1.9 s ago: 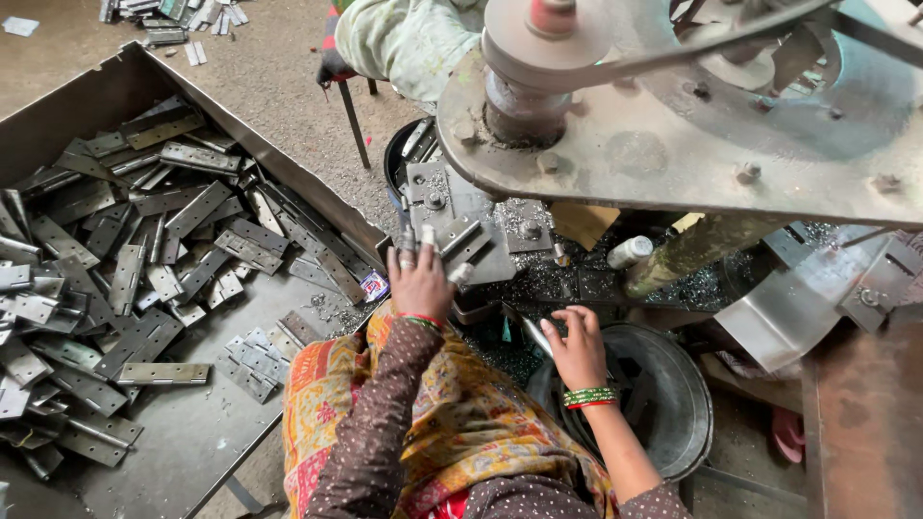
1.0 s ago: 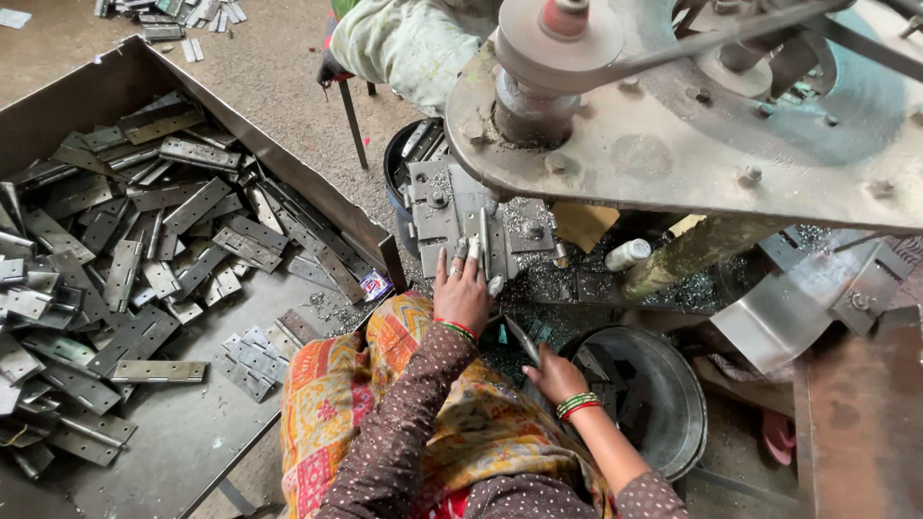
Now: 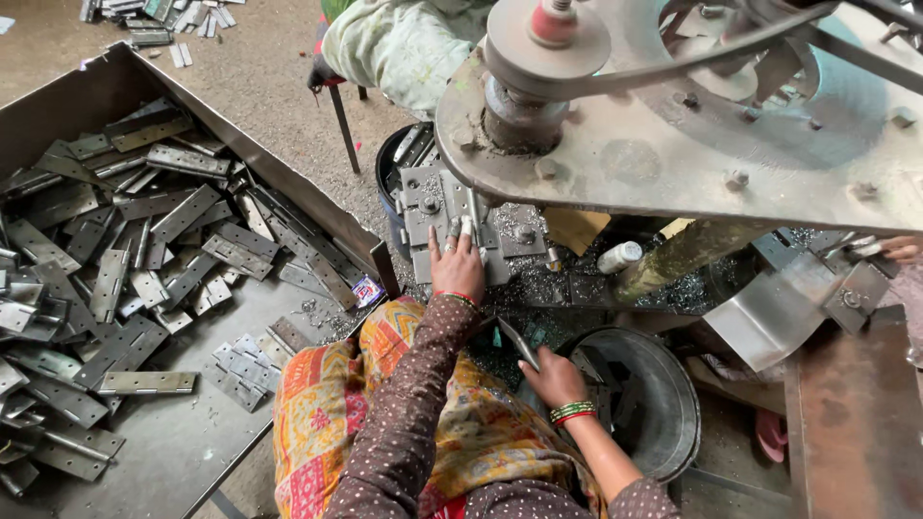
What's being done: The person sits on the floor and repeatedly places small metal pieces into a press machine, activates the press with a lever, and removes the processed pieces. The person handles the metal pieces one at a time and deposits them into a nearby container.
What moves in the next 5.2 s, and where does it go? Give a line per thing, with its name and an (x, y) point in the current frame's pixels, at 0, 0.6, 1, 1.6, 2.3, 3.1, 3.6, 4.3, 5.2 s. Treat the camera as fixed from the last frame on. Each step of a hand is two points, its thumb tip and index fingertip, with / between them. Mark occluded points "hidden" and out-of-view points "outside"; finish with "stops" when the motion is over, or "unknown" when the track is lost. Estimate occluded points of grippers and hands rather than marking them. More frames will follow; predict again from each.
metal press lever: (518, 343) (516, 343) (520, 328) (536, 338) (520, 332) (520, 330) (515, 327) (514, 330) (514, 340)
steel hinge: (470, 216) (464, 206) (466, 198) stops
brownish steel hinge: (288, 339) (288, 339) (288, 339) (288, 339) (295, 349) (286, 353) (288, 316) (457, 265) (469, 241)
left hand: (475, 248)/(471, 244) (474, 251)/(470, 240) (472, 244)/(470, 237) (411, 282)/(408, 261) (289, 332)/(274, 332) (268, 333)/(261, 332) (249, 315)/(243, 308) (434, 308)/(414, 288) (478, 289)/(469, 279)
right hand: (522, 358)/(543, 358) (521, 361)/(536, 353) (524, 357)/(546, 348) (534, 354)/(552, 342) (527, 350)/(544, 336) (525, 348)/(544, 333) (518, 348)/(538, 337) (512, 350)/(535, 338) (521, 367)/(537, 361)

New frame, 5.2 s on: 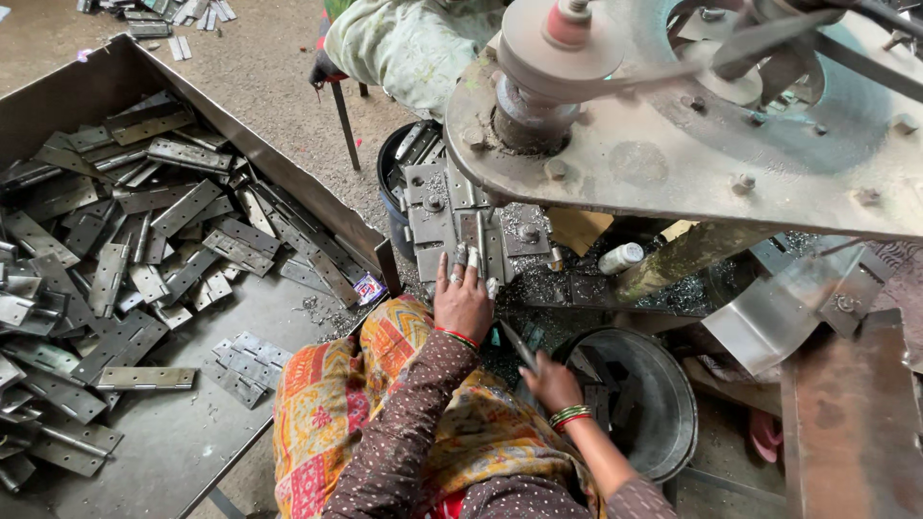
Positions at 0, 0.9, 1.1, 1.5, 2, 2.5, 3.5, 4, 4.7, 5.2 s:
brownish steel hinge: (477, 242) (472, 235) (472, 215) (473, 214) (477, 207) (464, 206) (500, 288) (451, 243) (462, 254) (469, 245)
left hand: (485, 290)/(476, 280) (478, 282)/(472, 275) (479, 267)/(474, 261) (480, 260)/(475, 253) (478, 262)/(474, 259) (466, 245)/(465, 245) (477, 287)/(473, 268) (456, 258)/(444, 246) (461, 305)/(454, 283) (489, 272)/(466, 262)
right hand: (522, 370)/(538, 365) (517, 373)/(538, 363) (523, 364)/(542, 356) (522, 366)/(542, 351) (520, 373)/(535, 355) (517, 374)/(534, 365) (555, 319)/(564, 311) (537, 322)/(547, 320) (529, 321)/(540, 317) (525, 340)/(544, 328)

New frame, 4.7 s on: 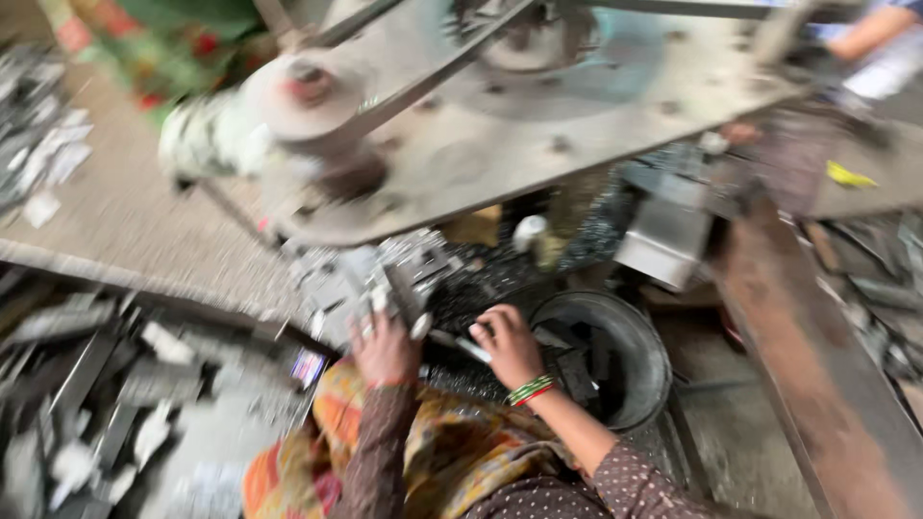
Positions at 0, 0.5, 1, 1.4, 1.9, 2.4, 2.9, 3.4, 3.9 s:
metal press lever: (466, 346) (461, 344) (472, 343) (478, 348) (478, 353) (478, 354) (489, 347) (463, 367) (463, 367)
brownish steel hinge: (392, 293) (392, 282) (391, 278) (383, 263) (383, 252) (374, 249) (380, 238) stops
silver steel hinge: (230, 474) (230, 474) (230, 474) (230, 474) (230, 474) (230, 474) (230, 474) (232, 474) (249, 498)
left hand: (410, 341)/(396, 323) (421, 300)/(398, 299) (409, 308)/(398, 292) (404, 304)/(397, 297) (402, 288)/(397, 279) (395, 280)/(387, 275) (323, 360)/(309, 346) (228, 465)/(220, 464) (244, 491)/(238, 475)
right hand: (474, 330)/(484, 322) (480, 348)/(494, 329) (488, 369)/(504, 345) (490, 377)/(503, 356) (494, 372)/(505, 356) (492, 373)/(504, 357) (508, 334)/(514, 320) (493, 315)/(500, 301) unknown

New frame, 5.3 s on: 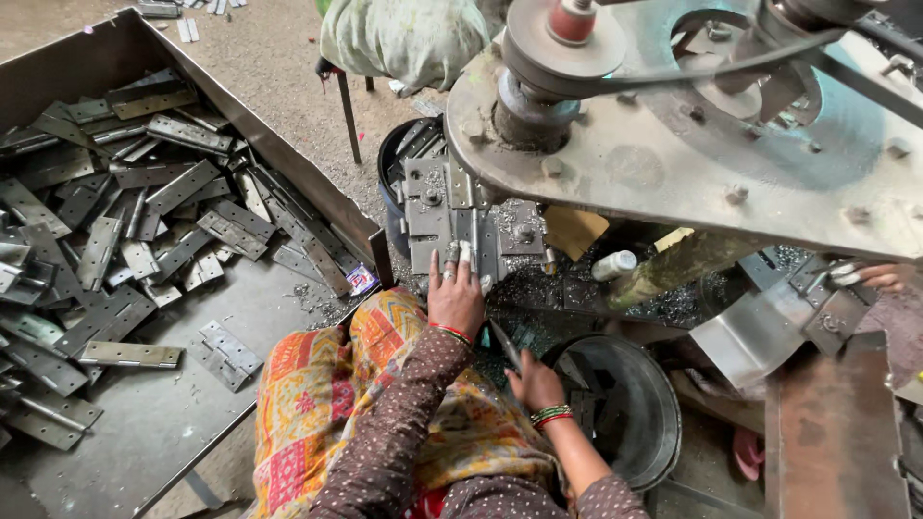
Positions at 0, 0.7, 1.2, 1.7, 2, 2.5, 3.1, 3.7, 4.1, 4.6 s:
metal press lever: (505, 343) (513, 340) (508, 350) (509, 343) (510, 348) (507, 343) (527, 335) stops
silver steel hinge: (473, 242) (471, 227) (471, 229) (472, 209) (471, 209) (468, 196) (495, 273) (454, 247) (479, 253) (479, 254)
left hand: (476, 279)/(468, 262) (474, 268)/(467, 258) (474, 269)/(469, 262) (475, 251)/(471, 247) (472, 254)/(468, 252) (464, 240)/(461, 244) (495, 297)/(495, 284) (449, 249)/(445, 240) (450, 258)/(451, 242) (458, 261)/(460, 251)
right hand: (509, 366)/(525, 348) (513, 367)/(533, 360) (512, 370)/(528, 358) (512, 367)/(532, 356) (510, 369)/(531, 357) (507, 374)/(523, 370) (550, 318)/(558, 312) stops

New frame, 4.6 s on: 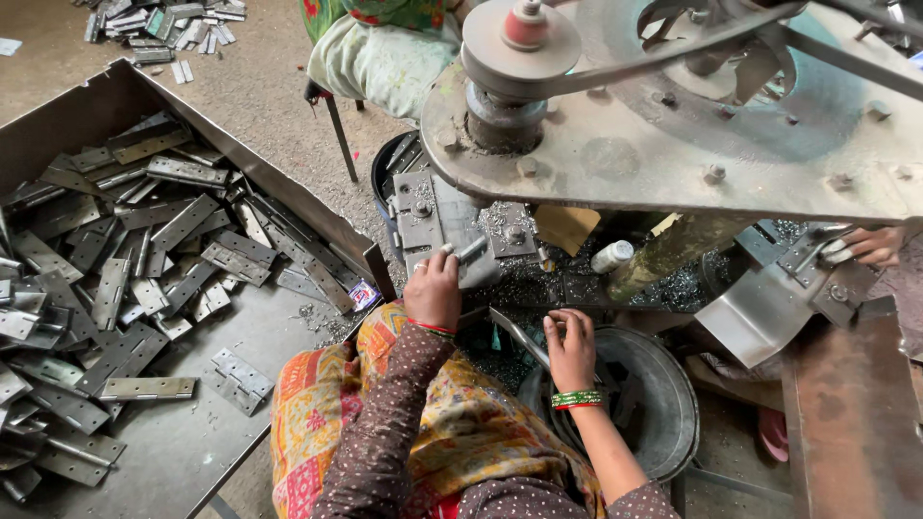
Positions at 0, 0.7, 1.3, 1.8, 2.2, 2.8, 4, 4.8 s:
metal press lever: (521, 336) (521, 336) (509, 346) (509, 338) (511, 332) (513, 329) (523, 346) (501, 338)
silver steel hinge: (470, 258) (476, 259) (466, 250) (464, 247) (460, 229) (463, 214) (457, 202) (457, 202)
silver steel hinge: (238, 382) (238, 382) (238, 382) (238, 382) (238, 382) (238, 382) (238, 382) (256, 394)
left hand: (450, 267)/(451, 257) (483, 297)/(469, 282) (468, 287)/(461, 275) (467, 284)/(460, 272) (464, 265)/(459, 261) (469, 255)/(464, 252) (404, 294)/(400, 275) (238, 374)/(226, 369)
right hand: (547, 319)/(554, 313) (548, 319)/(553, 315) (510, 366)/(531, 357) (513, 362)/(536, 356) (515, 358)/(536, 350) (519, 358)/(539, 350) (542, 338)/(551, 334) (535, 335)/(546, 328)

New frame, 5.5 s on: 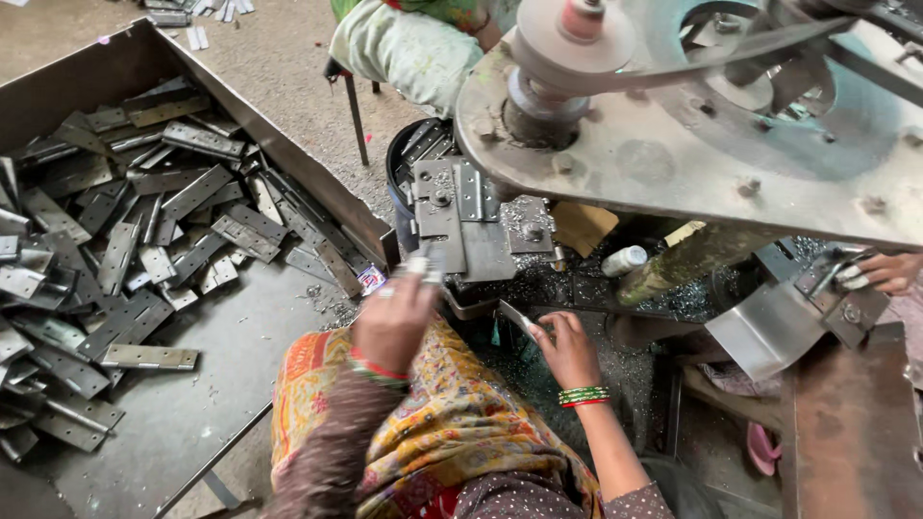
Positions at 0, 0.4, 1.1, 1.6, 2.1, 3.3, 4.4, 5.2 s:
metal press lever: (519, 321) (517, 320) (519, 337) (517, 344) (518, 343) (541, 331) (537, 337) (524, 328)
silver steel hinge: (418, 270) (483, 256) (484, 246) (481, 228) (480, 209) (504, 262) (469, 240) (494, 258)
left hand: (421, 298)/(421, 287) (496, 288)/(485, 269) (482, 277)/(477, 269) (480, 272)/(472, 260) (487, 248)/(480, 238) (502, 291)/(499, 278) (462, 276)/(453, 243) (504, 302)/(487, 269)
right hand: (533, 329)/(545, 322) (531, 327)/(544, 321) (524, 365)/(542, 353) (519, 373)/(534, 362) (524, 365)/(540, 360) (550, 317)/(561, 313) (556, 321)/(566, 315) (531, 335)/(544, 328)

